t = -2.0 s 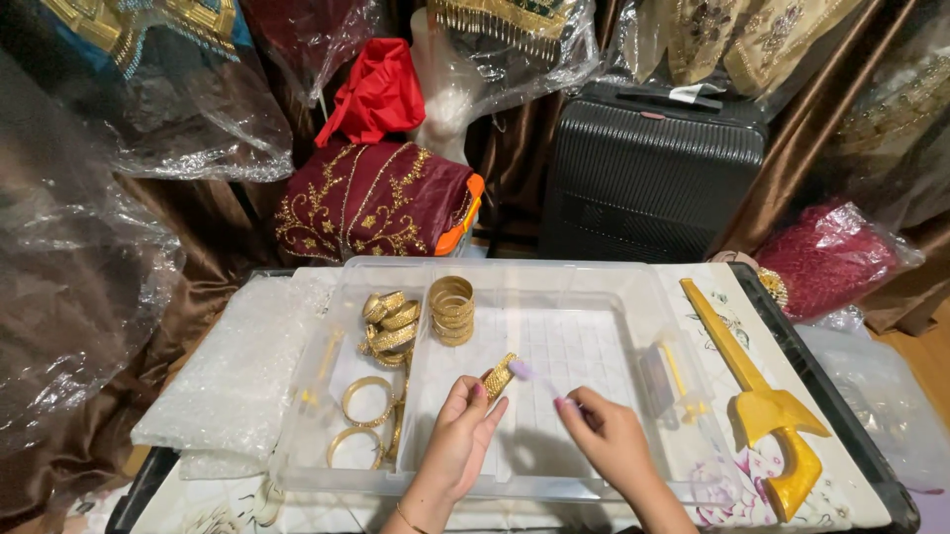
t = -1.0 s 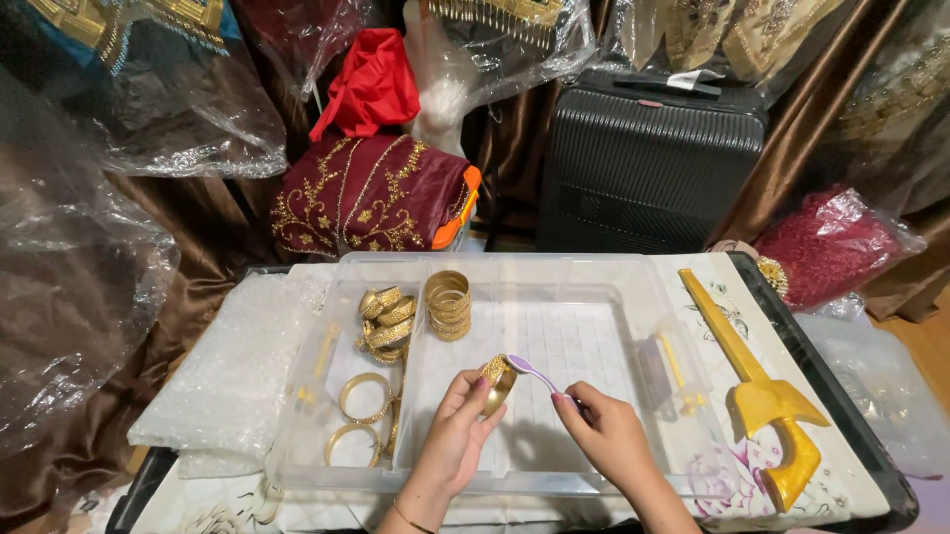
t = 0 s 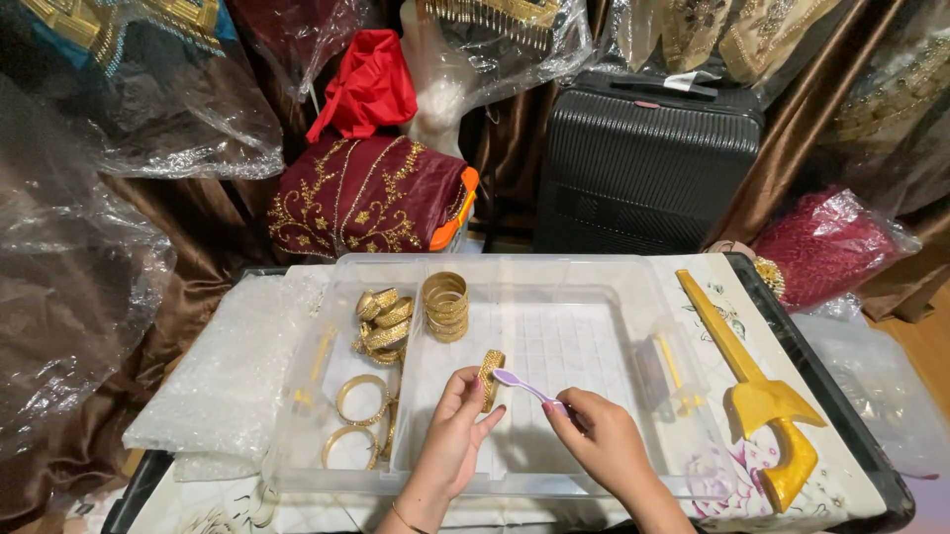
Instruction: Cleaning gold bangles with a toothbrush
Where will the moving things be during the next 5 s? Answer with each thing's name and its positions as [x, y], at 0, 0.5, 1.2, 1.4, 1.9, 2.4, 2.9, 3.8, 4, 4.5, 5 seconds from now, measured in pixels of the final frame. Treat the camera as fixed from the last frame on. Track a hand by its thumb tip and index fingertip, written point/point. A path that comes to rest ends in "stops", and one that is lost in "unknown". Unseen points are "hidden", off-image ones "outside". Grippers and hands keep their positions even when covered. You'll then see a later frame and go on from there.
wide textured gold bangle: [488, 380] [496, 380] [496, 369] [498, 378] [496, 374] [498, 382] [497, 382] [504, 400] [496, 379] stops
left hand: [481, 387]/[487, 371] [496, 397]/[501, 389] [492, 401]/[497, 393] [496, 396]/[502, 392] [500, 400]/[503, 385] [505, 402]/[507, 382] [504, 403]/[503, 386] [489, 392]/[504, 387] stops

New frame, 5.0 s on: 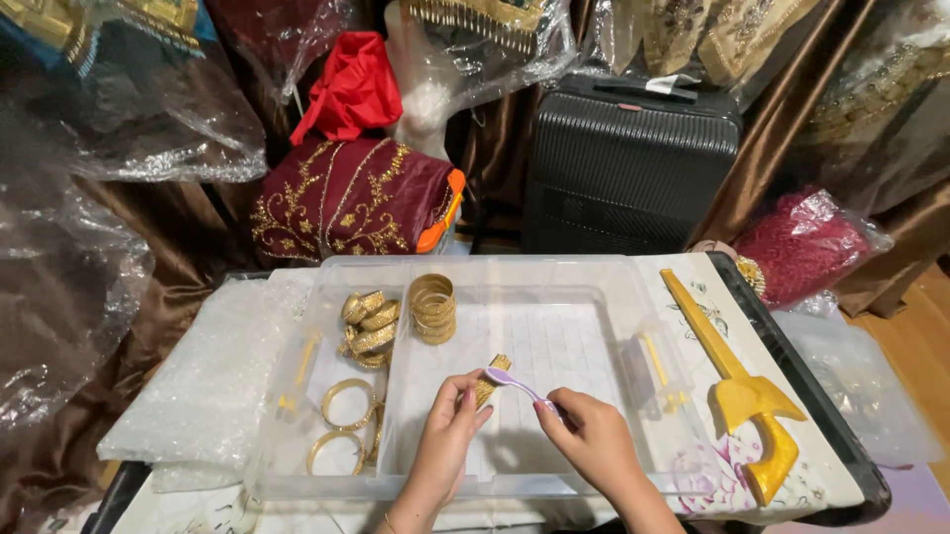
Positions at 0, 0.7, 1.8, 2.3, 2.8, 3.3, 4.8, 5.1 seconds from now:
left hand: [472, 395]/[484, 389] [475, 396]/[479, 397] [470, 393]/[476, 401] [474, 394]/[482, 400] [485, 400]/[494, 392] [483, 398]/[486, 396] [489, 399]/[494, 400] [493, 405]/[493, 399]

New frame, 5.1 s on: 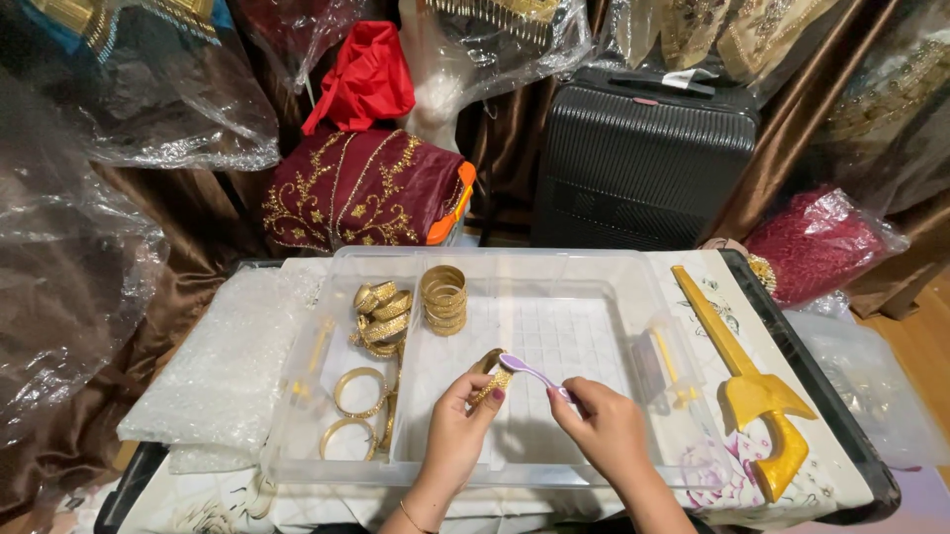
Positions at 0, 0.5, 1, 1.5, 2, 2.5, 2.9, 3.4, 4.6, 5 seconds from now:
left hand: [501, 393]/[501, 388] [490, 391]/[499, 381] [492, 391]/[501, 381] [496, 395]/[505, 375] [483, 382]/[499, 371] [483, 387]/[492, 375] [489, 391]/[496, 379] stops

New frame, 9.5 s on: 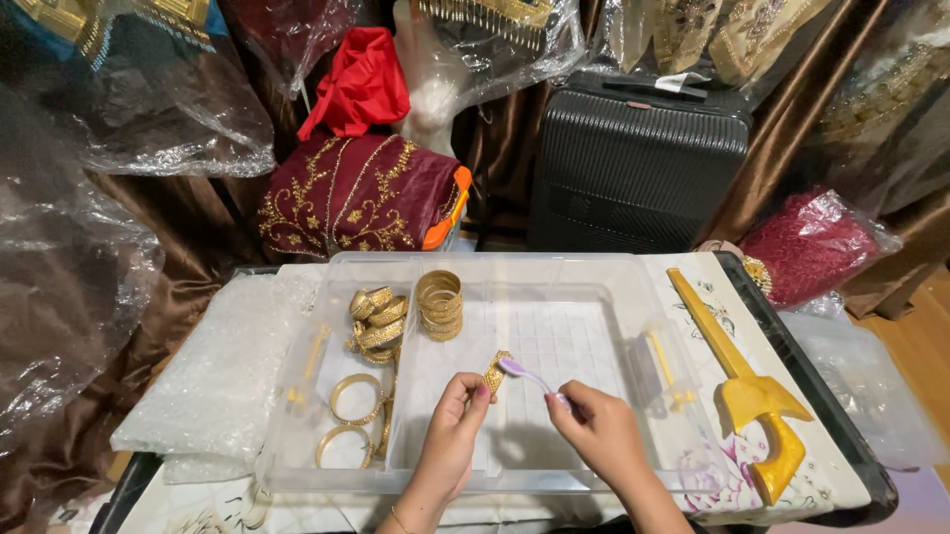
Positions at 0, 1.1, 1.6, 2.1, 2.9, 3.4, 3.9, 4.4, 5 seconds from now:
left hand: [486, 393]/[493, 391] [482, 389]/[503, 376] [497, 399]/[500, 388] [494, 398]/[495, 389] [490, 399]/[497, 371] [487, 391]/[499, 390] [499, 400]/[501, 379] [498, 402]/[503, 384] [492, 396]/[496, 379]

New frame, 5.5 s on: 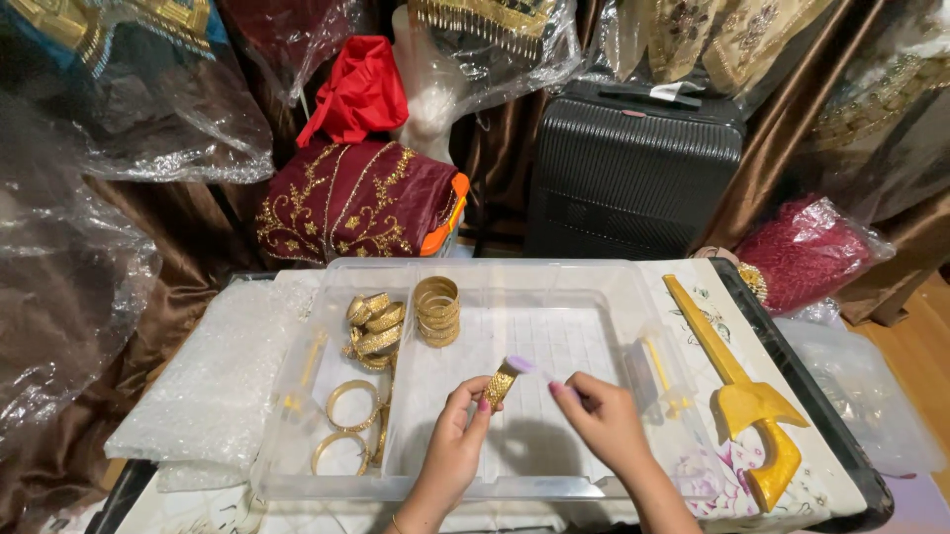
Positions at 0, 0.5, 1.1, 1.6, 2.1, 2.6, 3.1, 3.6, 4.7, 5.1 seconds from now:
wide textured gold bangle: [502, 384] [495, 378] [493, 375] [497, 377] [485, 383] [481, 384] [483, 384] [491, 385] [449, 362] [444, 357]
purple toothbrush: [554, 381] [545, 385] [542, 391] [536, 393] [530, 393] [529, 395] [549, 375] [553, 377] [548, 384] [542, 386]
left hand: [487, 405]/[498, 382] [486, 405]/[492, 384] [484, 405]/[490, 385] [485, 406]/[492, 387] [489, 403]/[489, 373] [479, 403]/[477, 370] [479, 401]/[483, 366] [473, 395]/[485, 381] [446, 370]/[452, 376] [443, 376]/[446, 377]
right hand: [556, 390]/[566, 413] [549, 396]/[564, 422] [543, 401]/[557, 425] [543, 399]/[565, 426] [540, 404]/[547, 416] [541, 402]/[555, 420] [559, 386]/[563, 401] [560, 389]/[566, 408] [555, 395]/[563, 414] [551, 398]/[561, 414]

